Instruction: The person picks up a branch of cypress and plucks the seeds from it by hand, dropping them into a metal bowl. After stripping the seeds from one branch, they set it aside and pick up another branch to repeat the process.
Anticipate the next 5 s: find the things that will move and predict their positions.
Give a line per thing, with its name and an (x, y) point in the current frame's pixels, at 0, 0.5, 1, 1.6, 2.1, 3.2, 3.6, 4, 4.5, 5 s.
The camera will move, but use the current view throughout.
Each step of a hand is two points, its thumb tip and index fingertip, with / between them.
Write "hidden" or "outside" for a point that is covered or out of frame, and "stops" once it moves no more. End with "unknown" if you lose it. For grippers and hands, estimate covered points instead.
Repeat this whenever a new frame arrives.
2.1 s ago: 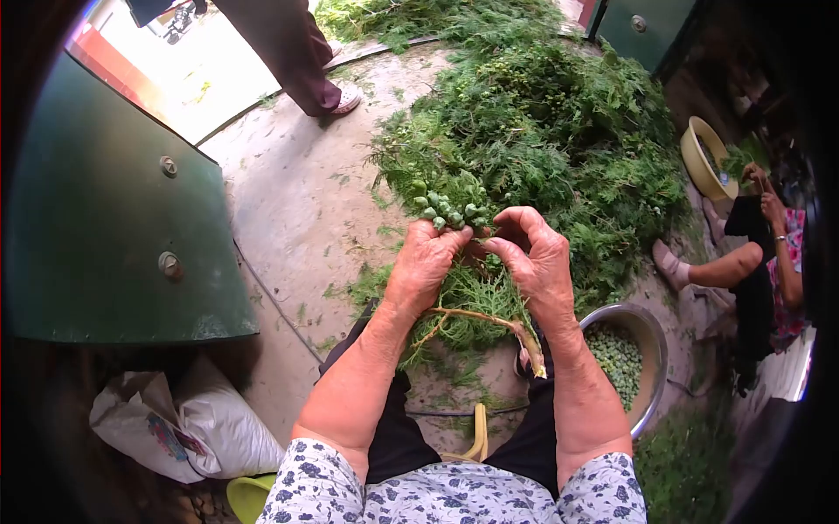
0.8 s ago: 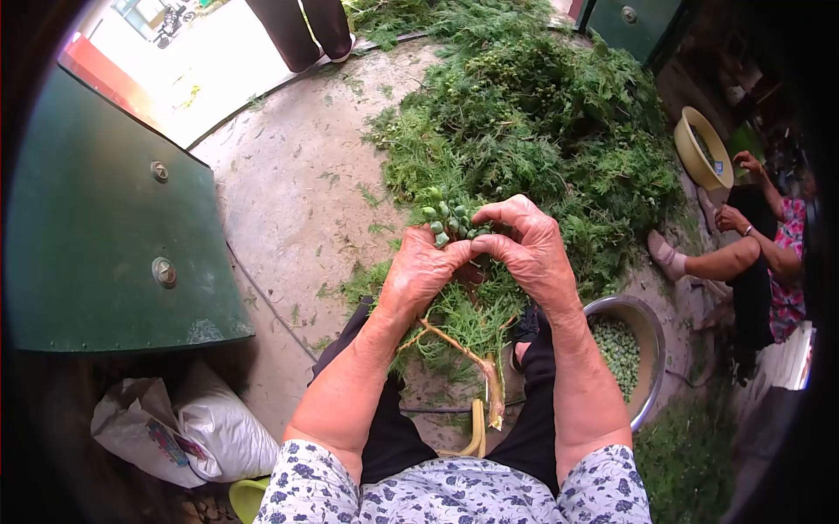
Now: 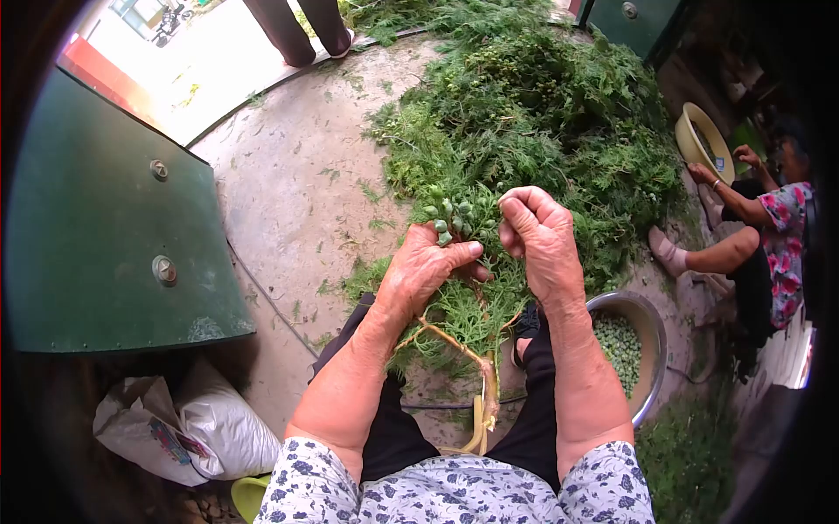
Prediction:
green cypress branch: (465, 295) (473, 299) (469, 296) (453, 295) (451, 298) (454, 293) (457, 279) (461, 282) (461, 289) (464, 293)
left hand: (480, 245)/(477, 232) (495, 257)/(487, 246) (484, 243)/(479, 238) (484, 241)/(479, 244) (473, 248)/(462, 250) (474, 236)/(473, 241) (460, 223)/(465, 221) (465, 227)/(470, 223) (467, 227)/(471, 227) (468, 225)/(470, 234)
right hand: (505, 205)/(502, 211) (482, 225)/(482, 213) (526, 196)/(517, 188) (481, 231)/(475, 218) (470, 241)/(469, 225) (474, 236)/(478, 231) (502, 206)/(496, 189) (474, 230)/(475, 212) (475, 234)/(475, 220) (484, 217)/(479, 213)

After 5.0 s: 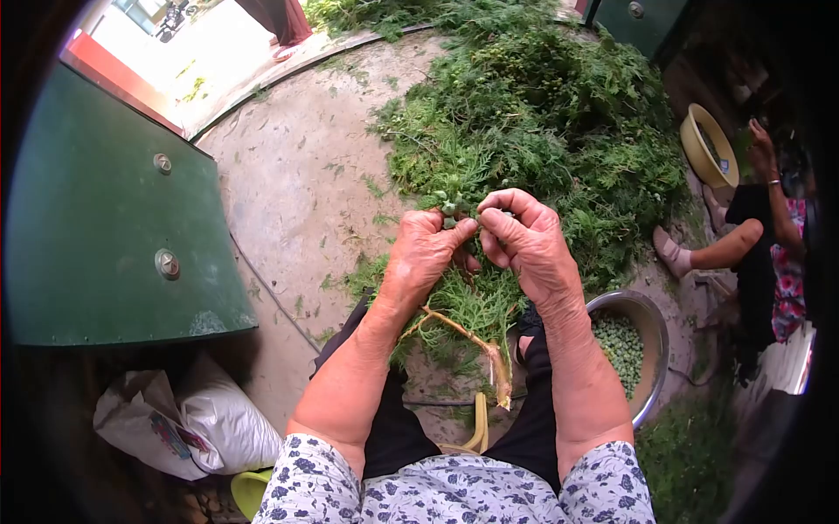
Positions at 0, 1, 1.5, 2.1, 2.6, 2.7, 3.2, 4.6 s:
left hand: (474, 220)/(476, 229) (465, 242)/(458, 244) (480, 236)/(465, 249) (483, 229)/(471, 242) (485, 242)/(463, 253) (483, 240)/(460, 247) (490, 241)/(471, 246) (470, 228)/(476, 225)
right hand: (490, 212)/(486, 208) (464, 244)/(468, 221) (502, 221)/(500, 205) (496, 211)/(489, 201) (542, 180)/(546, 175) (537, 189)/(536, 177) (490, 224)/(488, 208) (630, 226)/(626, 220)

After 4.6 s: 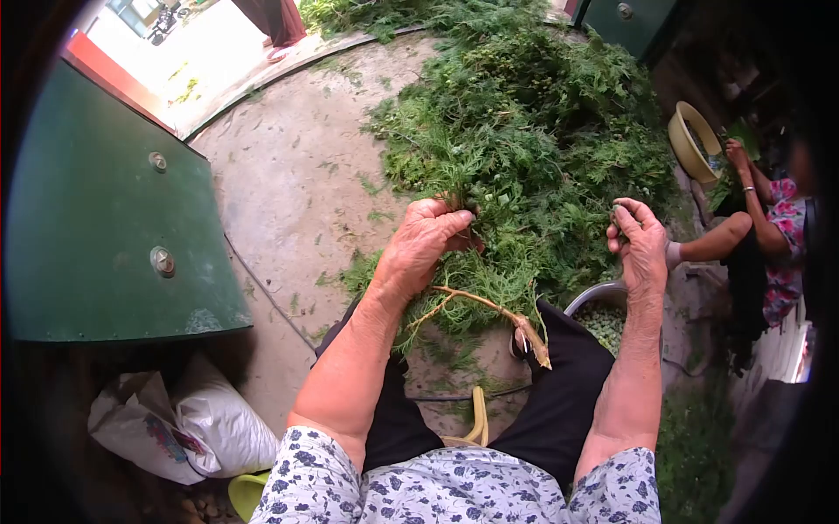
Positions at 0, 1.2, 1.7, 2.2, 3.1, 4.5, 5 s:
green cypress branch: (475, 265) (468, 253) (465, 268) (489, 267) (492, 263) (488, 263) (485, 267)
left hand: (471, 211)/(476, 209) (453, 198)/(457, 187) (467, 209)/(477, 205) (489, 213)/(491, 206) (485, 207)/(490, 212) (488, 209)/(487, 221) (483, 218)/(486, 226)
right hand: (621, 210)/(617, 205) (615, 288)/(619, 275) (473, 218)/(478, 196) (490, 214)/(490, 203) (504, 203)/(500, 175) (524, 180)/(508, 181) (487, 211)/(482, 192)

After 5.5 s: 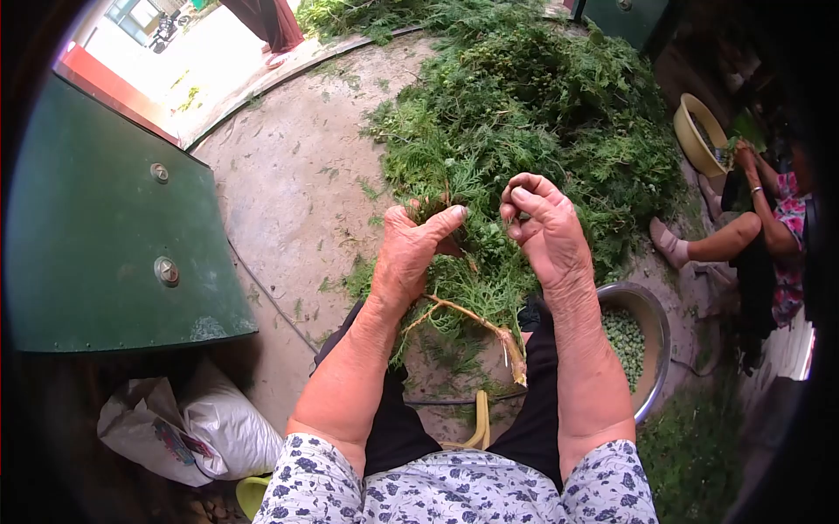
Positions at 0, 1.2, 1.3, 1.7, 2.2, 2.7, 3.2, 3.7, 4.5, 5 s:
green cypress branch: (469, 269) (471, 276) (468, 269) (464, 269) (462, 265) (465, 261) (463, 257) (468, 270) (459, 325) (485, 469)
left hand: (463, 212)/(462, 208) (470, 236)/(472, 215) (473, 234)/(474, 212) (473, 230)/(472, 207) (460, 218)/(449, 190) (458, 216)/(450, 193) (449, 208)/(444, 192) (455, 218)/(460, 208) (474, 276)/(473, 256) (495, 439)/(490, 417)
right hand: (520, 189)/(516, 181) (475, 216)/(474, 220) (481, 209)/(477, 217) (497, 196)/(490, 195) (483, 207)/(477, 203) (502, 193)/(497, 190) (488, 223)/(483, 211) (471, 232)/(465, 204) (487, 272)/(478, 251) (523, 432)/(516, 419)

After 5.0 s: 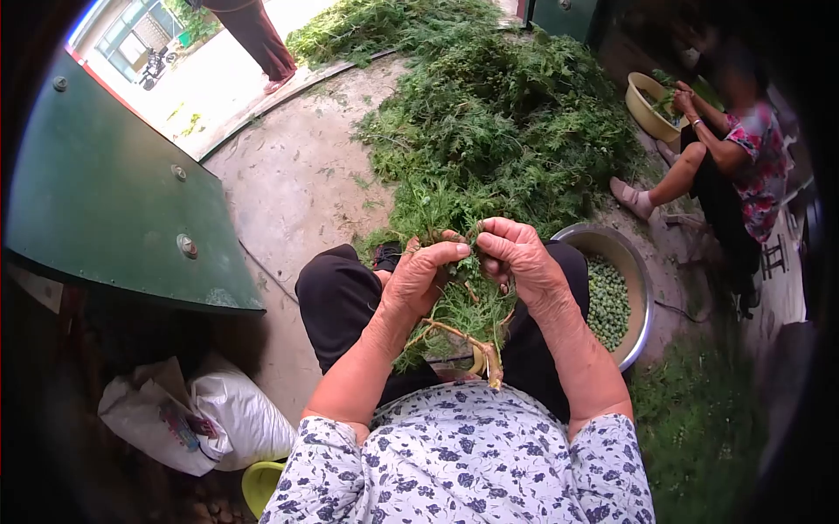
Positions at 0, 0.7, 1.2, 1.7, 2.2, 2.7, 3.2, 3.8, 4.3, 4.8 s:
green cypress branch: (465, 291) (490, 351) (491, 331) (483, 329) (480, 331) (472, 347) stops
left hand: (463, 248)/(457, 238) (481, 302)/(482, 296) (474, 279)/(477, 279) (471, 291)/(471, 285) (478, 295)/(479, 292) (479, 302)/(484, 308) (477, 316)/(478, 317) (475, 305)/(476, 303) (476, 314)/(479, 315) (479, 317)/(479, 315)
right hand: (481, 233)/(475, 231) (503, 302)/(502, 299) (628, 294)/(631, 281) (635, 309)/(639, 300) (570, 278)/(569, 264) (492, 312)/(485, 294) (490, 295)/(486, 302) (485, 319)/(484, 309) (491, 319)/(491, 316) (492, 323)/(492, 319)

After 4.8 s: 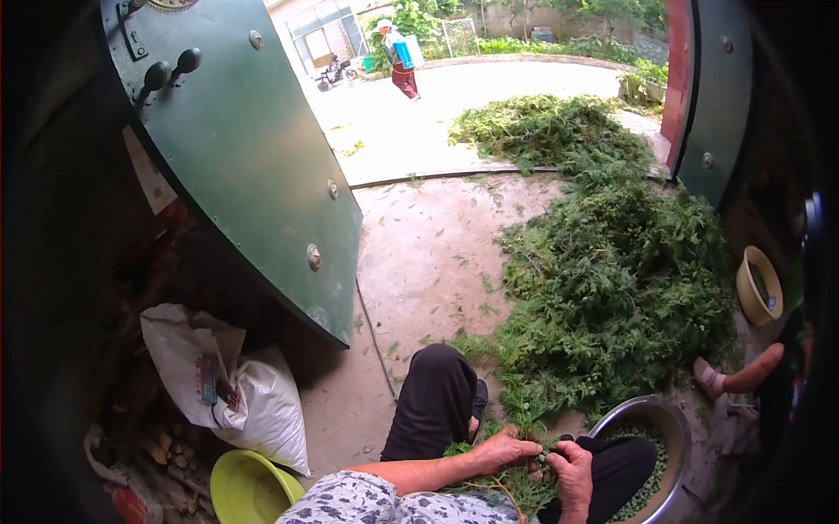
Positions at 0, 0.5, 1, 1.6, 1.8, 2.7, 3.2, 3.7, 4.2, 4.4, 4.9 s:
left hand: (540, 447)/(540, 446) (538, 449)/(537, 449) (538, 451)/(542, 449) (539, 431)/(538, 431) (544, 436)/(543, 436) (547, 434)/(545, 436) (542, 432)/(548, 431) (548, 439)/(555, 434) stops
right hand: (548, 456)/(550, 452) (545, 451)/(546, 452) (544, 448)/(540, 448) (556, 439)/(554, 430) (547, 440)/(546, 435) (543, 448)/(540, 445) (554, 447)/(548, 442) (541, 449)/(539, 441) (541, 448)/(538, 448) stops

